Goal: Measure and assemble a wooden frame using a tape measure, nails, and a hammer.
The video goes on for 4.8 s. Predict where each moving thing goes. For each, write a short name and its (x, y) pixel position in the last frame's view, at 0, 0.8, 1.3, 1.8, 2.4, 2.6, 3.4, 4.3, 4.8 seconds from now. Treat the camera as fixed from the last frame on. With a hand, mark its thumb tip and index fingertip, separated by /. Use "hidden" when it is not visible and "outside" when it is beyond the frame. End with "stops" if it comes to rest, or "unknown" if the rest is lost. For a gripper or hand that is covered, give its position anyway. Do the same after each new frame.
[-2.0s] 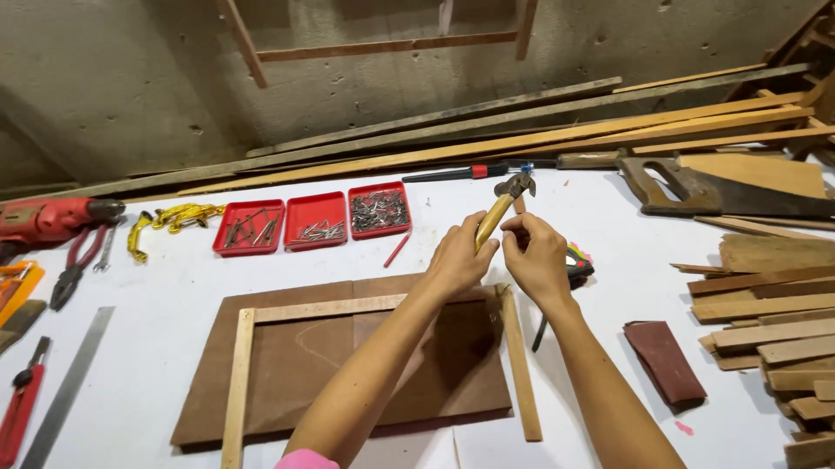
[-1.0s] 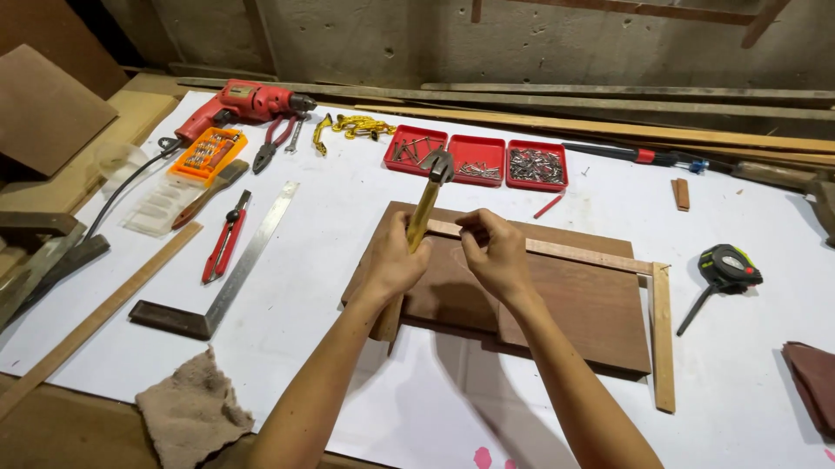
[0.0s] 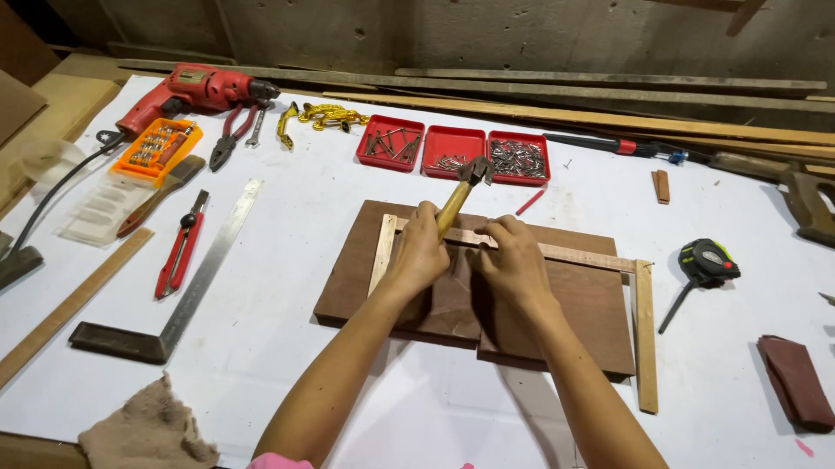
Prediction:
claw hammer with wooden handle: (446, 216) (471, 218) (459, 217) (423, 216) (349, 228) (348, 228) stops
short wooden strip: (381, 264) (381, 264) (381, 264) (367, 276) (363, 287) (351, 291) (340, 287) (344, 295) (345, 293)
L-shaped frame of nailed wooden strips: (519, 246) (512, 245) (499, 244) stops
left hand: (435, 241)/(433, 218) (455, 246)/(457, 224) (444, 247)/(446, 225) (416, 240)/(410, 216) (378, 260)/(341, 234) (365, 262)/(340, 234) stops
right hand: (479, 251)/(480, 234) (506, 246)/(496, 234) (485, 244)/(479, 232) (452, 243)/(443, 229) (388, 239)/(384, 227) (388, 238)/(385, 227) (386, 235)/(379, 226) stops

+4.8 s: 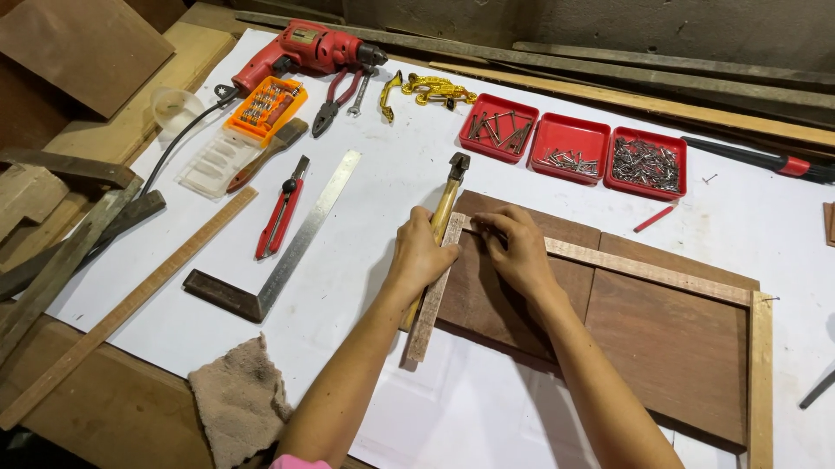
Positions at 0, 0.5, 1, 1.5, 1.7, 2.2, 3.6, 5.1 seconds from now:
left hand: (456, 250)/(431, 222) (455, 250)/(431, 223) (459, 243)/(437, 224) (448, 235)/(434, 211) stops
right hand: (487, 233)/(478, 217) (490, 235)/(478, 216) (471, 230)/(474, 210) (465, 233)/(472, 217) (468, 233)/(471, 216) (466, 234)/(471, 219) (482, 216)/(473, 210) (470, 215)/(465, 208)

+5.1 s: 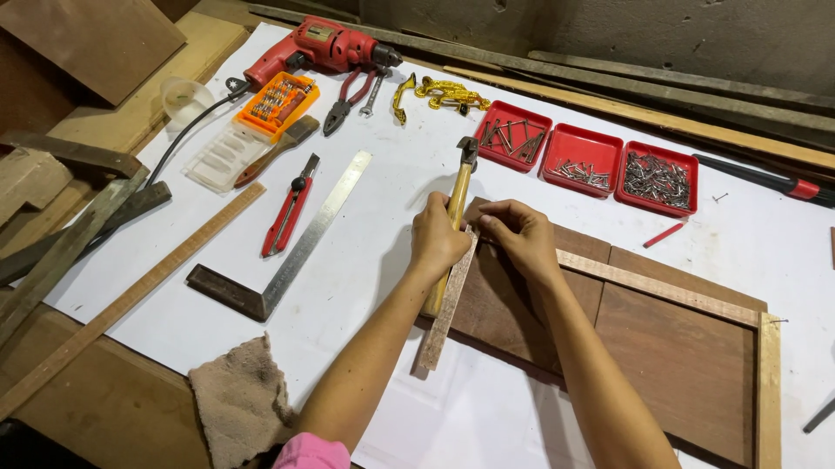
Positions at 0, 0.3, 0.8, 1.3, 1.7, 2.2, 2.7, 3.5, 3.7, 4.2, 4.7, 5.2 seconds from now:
claw hammer with wooden handle: (455, 212) (453, 213) (454, 212) (452, 211) (454, 210) (451, 212) (451, 243) (454, 242) (458, 237) stops
left hand: (462, 234)/(449, 206) (462, 234)/(445, 204) (464, 232)/(446, 202) (463, 232)/(446, 204) (463, 231)/(446, 202) (462, 226)/(446, 206) (461, 256)/(448, 210) (459, 256)/(453, 207) (464, 252)/(460, 195) (464, 256)/(462, 203) (463, 248)/(462, 192) (460, 254)/(455, 198)
right hand: (485, 217)/(480, 211) (483, 218)/(479, 213) (482, 224)/(478, 216) (483, 225)/(479, 212) (481, 223)/(479, 212) (480, 222)/(483, 208) (478, 221)/(499, 201) stops

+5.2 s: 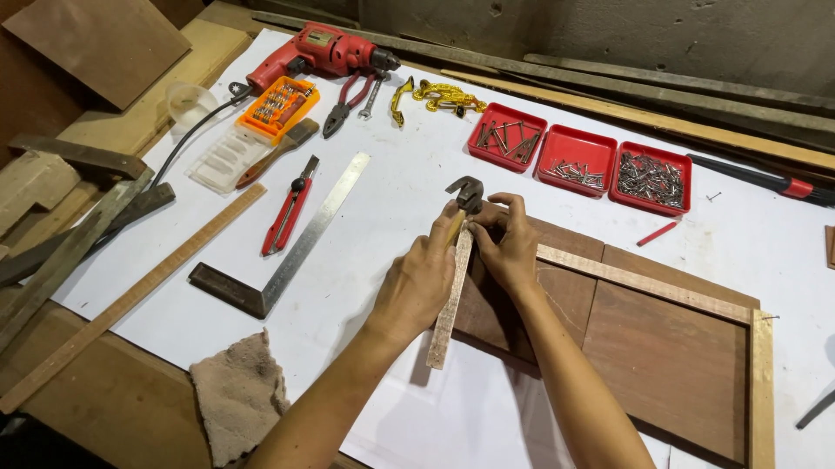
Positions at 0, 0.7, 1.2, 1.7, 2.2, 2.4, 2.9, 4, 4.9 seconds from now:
left hand: (451, 254)/(446, 199) (453, 257)/(451, 204) (446, 261)/(440, 209) (447, 250)/(438, 206) (447, 258)/(445, 204) (451, 256)/(449, 202) (454, 260)/(459, 211) (458, 258)/(465, 207) (452, 256)/(454, 199)
right hand: (472, 223)/(493, 200) (473, 225)/(494, 204) (473, 225)/(492, 206) (465, 239)/(485, 197) stops

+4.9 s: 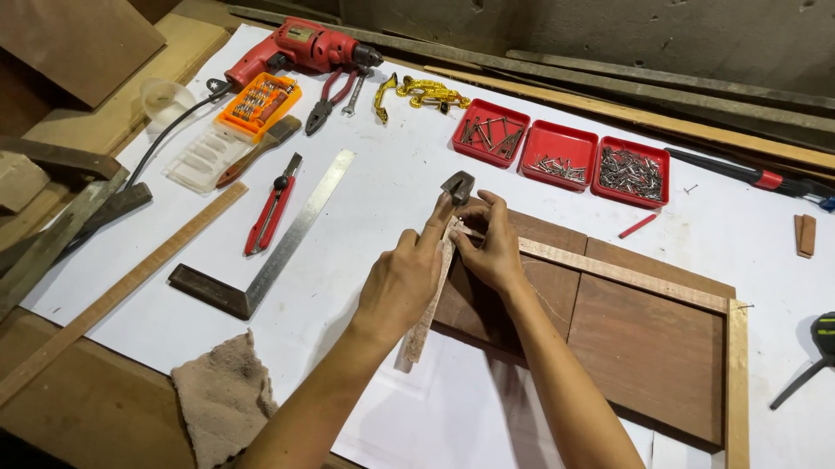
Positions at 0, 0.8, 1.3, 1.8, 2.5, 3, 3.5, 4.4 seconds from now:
claw hammer with wooden handle: (434, 231) (429, 241) (436, 237) (440, 244) (427, 241) (428, 248) (428, 249) (440, 240)
left hand: (440, 251)/(442, 192) (448, 279)/(423, 246) (444, 254)/(429, 211) (444, 261)/(435, 216) (440, 264)/(419, 243) (452, 285)/(423, 250) (447, 285)/(424, 250) (446, 254)/(432, 235)

